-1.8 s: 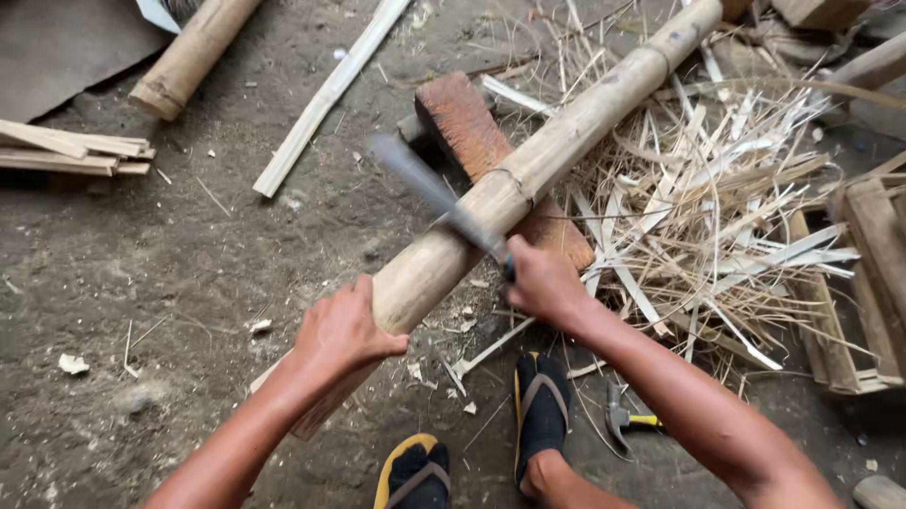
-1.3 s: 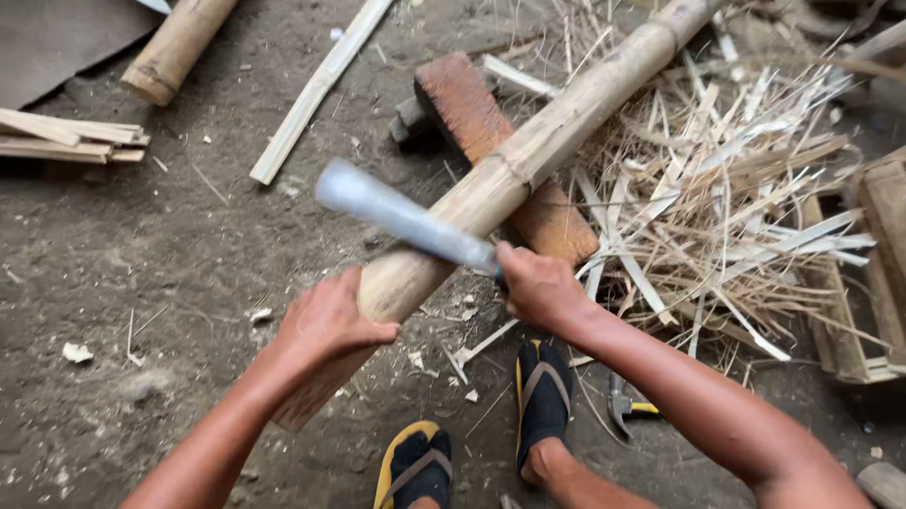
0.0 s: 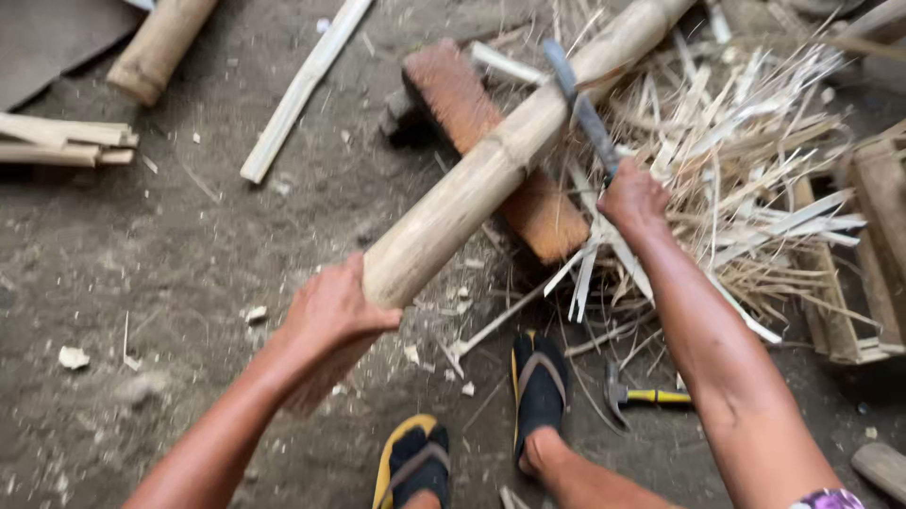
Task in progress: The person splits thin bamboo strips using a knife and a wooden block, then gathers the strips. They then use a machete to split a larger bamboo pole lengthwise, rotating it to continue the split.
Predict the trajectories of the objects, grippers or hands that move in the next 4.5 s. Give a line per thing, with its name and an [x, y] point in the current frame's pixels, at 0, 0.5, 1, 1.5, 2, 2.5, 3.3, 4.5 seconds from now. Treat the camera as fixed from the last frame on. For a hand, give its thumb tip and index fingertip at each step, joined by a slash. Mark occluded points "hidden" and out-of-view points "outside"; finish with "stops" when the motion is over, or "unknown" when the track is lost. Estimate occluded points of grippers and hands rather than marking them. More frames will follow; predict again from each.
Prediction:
machete with black handle: [589, 122] [566, 154] [462, 171] [505, 158] [544, 118] [515, 130] [595, 124] [506, 193]
left hand: [395, 322]/[356, 283] [398, 315]/[352, 250] [390, 338]/[347, 270] [387, 331]/[349, 275] [393, 330]/[353, 272] [395, 324]/[367, 271] [394, 324]/[346, 255] [398, 327]/[361, 281]
right hand: [602, 202]/[612, 189] [581, 225]/[601, 209] [532, 233]/[533, 215] [532, 234]/[543, 217] [559, 205]/[564, 190] [546, 205]/[552, 203] [593, 214]/[597, 208] [539, 236]/[539, 226]

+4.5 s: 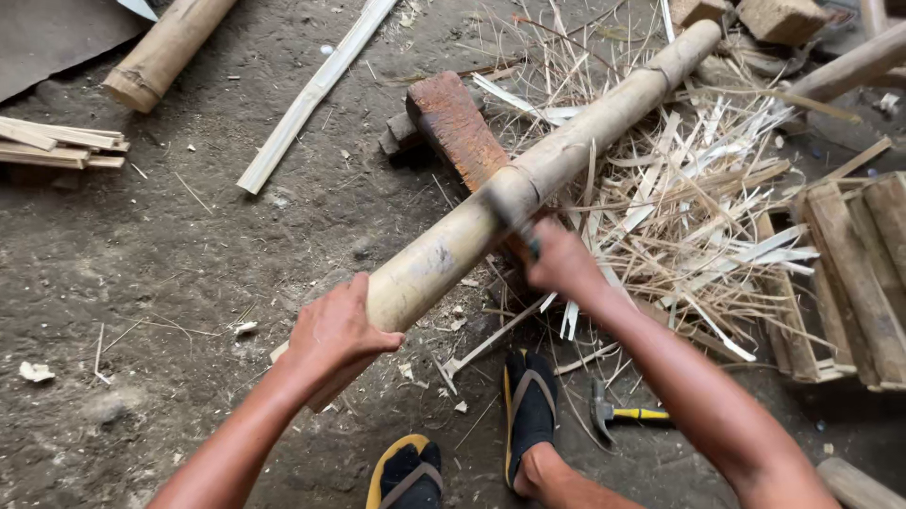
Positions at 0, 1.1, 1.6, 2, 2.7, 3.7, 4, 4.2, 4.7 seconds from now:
long bamboo pole: [510, 195] [514, 191] [514, 190] [513, 187] [508, 178] [509, 176] [504, 168] [486, 181] [490, 206]
machete with black handle: [510, 215] [471, 224] [581, 165] [459, 241] [488, 190] [511, 195] [613, 235] [613, 276] [621, 269]
left hand: [403, 343]/[365, 296] [400, 338]/[369, 292] [401, 336]/[369, 288] [400, 330]/[382, 287] [401, 322]/[390, 290] [392, 312]/[381, 291] [377, 295]/[363, 257] [365, 302]/[340, 254] [371, 332]/[336, 264]
right hand: [540, 258]/[541, 247] [551, 283]/[546, 254] [586, 235]/[592, 221] [551, 264]/[549, 256] [562, 244]/[560, 227] [571, 243]/[568, 231] [598, 292]/[604, 288] [609, 327]/[614, 328] [603, 353]/[611, 354]

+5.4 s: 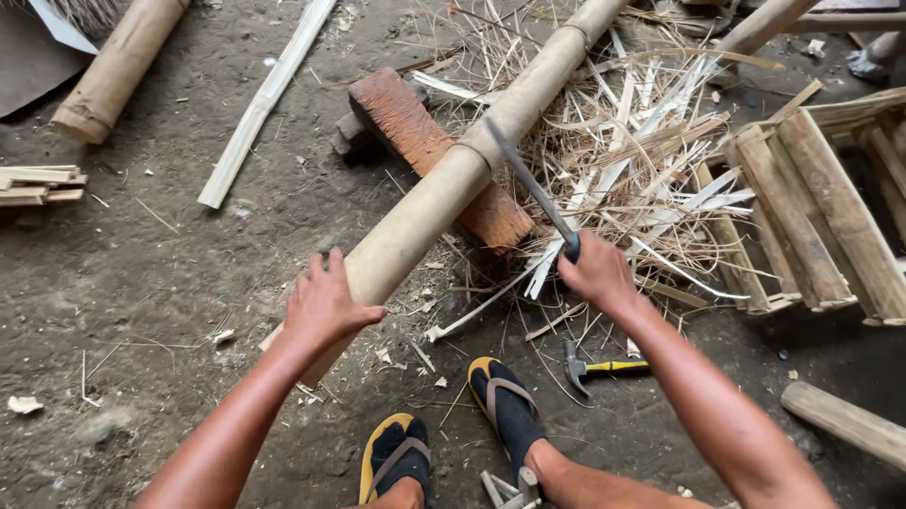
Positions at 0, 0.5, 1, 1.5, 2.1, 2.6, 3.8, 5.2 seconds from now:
machete with black handle: [538, 192] [437, 198] [453, 163] [497, 136] [427, 197] [409, 207] [485, 142] [446, 215]
left hand: [382, 309]/[335, 251] [382, 342]/[336, 287] [376, 342]/[336, 287] [373, 341]/[336, 288] [376, 334]/[343, 290] [370, 330]/[341, 291] [375, 327]/[347, 288] [365, 319]/[357, 298]
right hand: [557, 258]/[570, 253] [517, 239]/[508, 230] [496, 234]/[506, 216] [531, 201]/[539, 206] [495, 237]/[498, 226] [485, 237]/[481, 227] [532, 203]/[536, 195] [516, 243]/[512, 227]

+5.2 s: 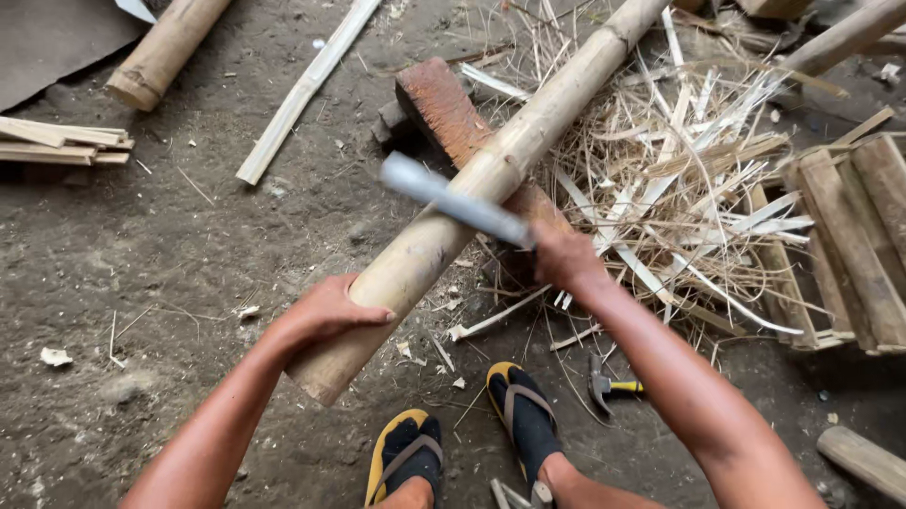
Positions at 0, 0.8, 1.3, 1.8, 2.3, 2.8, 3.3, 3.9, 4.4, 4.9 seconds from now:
machete with black handle: [470, 209] [598, 139] [492, 199] [440, 199] [460, 193] [427, 219] [438, 225] [457, 180] [511, 145] [575, 143]
left hand: [384, 313]/[375, 290] [388, 308]/[377, 284] [389, 335]/[337, 267] [387, 338]/[347, 262] [387, 345]/[342, 267] [387, 339]/[342, 265] [388, 338]/[343, 267] [385, 335]/[339, 271] [392, 326]/[344, 269] [398, 330]/[349, 274]
right hand: [540, 243]/[538, 226] [594, 212]/[600, 210] [527, 242]/[535, 232] [505, 245]/[515, 233] [527, 240]/[531, 230] [510, 241]/[515, 227] [518, 240]/[526, 230] [531, 235]/[537, 227] [543, 212]/[558, 203] [586, 214]/[601, 208]

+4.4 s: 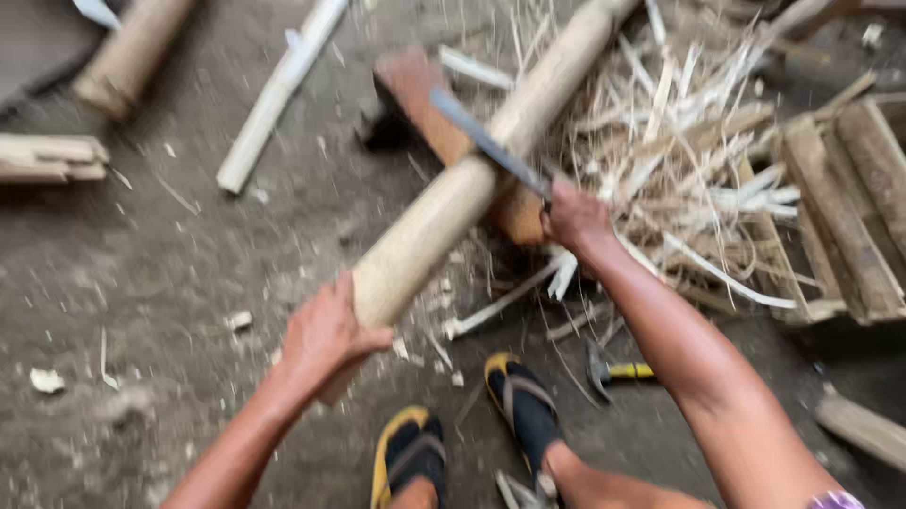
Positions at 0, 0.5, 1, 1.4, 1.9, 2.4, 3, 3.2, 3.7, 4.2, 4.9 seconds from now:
long bamboo pole: [476, 178] [488, 171] [486, 183] [491, 195] [495, 188] [492, 197] [488, 194] [498, 182] [489, 177] [495, 179] [493, 189]
machete with black handle: [501, 153] [564, 149] [526, 164] [498, 166] [533, 148] [597, 136] [480, 185] [411, 259] [513, 174] [599, 126] [457, 220]
left hand: [389, 335]/[339, 280] [395, 340]/[344, 285] [400, 339]/[352, 299] [397, 365]/[346, 294] [397, 366]/[345, 298] [395, 366]/[344, 300] [399, 352]/[349, 302] [398, 351]/[347, 306] [397, 352]/[348, 301] [397, 354]/[345, 307] [390, 349]/[350, 301]
right hand: [535, 218]/[549, 208] [577, 219]/[591, 212] [544, 233]/[561, 235] [529, 236]/[543, 233] [558, 210]/[565, 207] [605, 198]/[614, 203] [522, 254]/[532, 249] [505, 273]/[504, 257] [545, 222]/[554, 213] [605, 204]/[614, 208] [523, 262]/[531, 253]

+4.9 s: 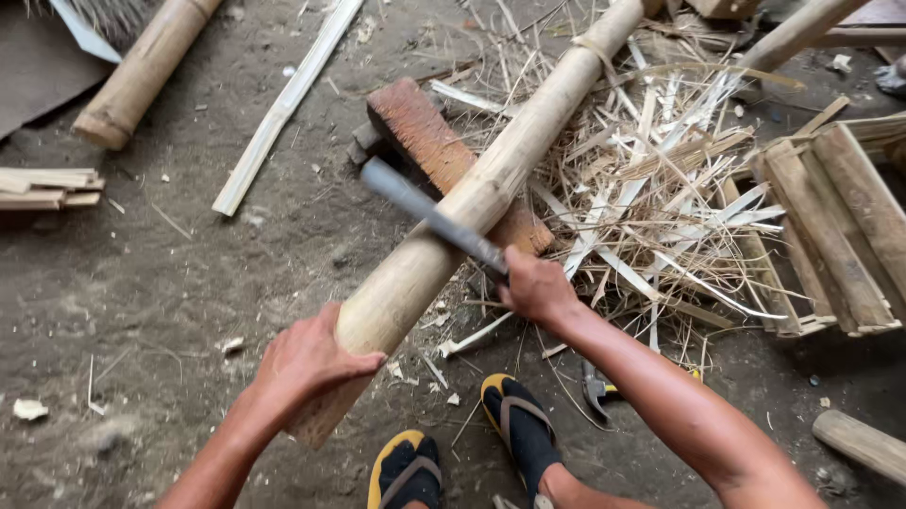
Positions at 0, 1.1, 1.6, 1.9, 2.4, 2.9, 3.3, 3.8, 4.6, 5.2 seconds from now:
long bamboo pole: [481, 195] [426, 181] [349, 241] [356, 229] [367, 245] [229, 334] [152, 407] [166, 411] [160, 424] [165, 423]
machete with black handle: [447, 226] [498, 201] [530, 153] [509, 144] [524, 157] [475, 171] [417, 228] [434, 217] [439, 201] [400, 234]
left hand: [381, 356]/[341, 309] [397, 250]/[378, 183] [291, 305]/[287, 250] [364, 267]/[336, 203] [356, 268]/[344, 211] [247, 356]/[237, 287] [257, 352]/[223, 297] [263, 385]/[217, 323] [264, 386]/[222, 341] [268, 389]/[221, 341]
right hand: [514, 267]/[521, 258] [536, 251]/[561, 239] [540, 226]/[565, 227] [536, 211]/[559, 226] [535, 197]/[555, 214] [494, 210]/[517, 223] [431, 258]/[433, 257] [431, 271]/[440, 266] [435, 245]/[440, 235] [422, 261]/[426, 251]

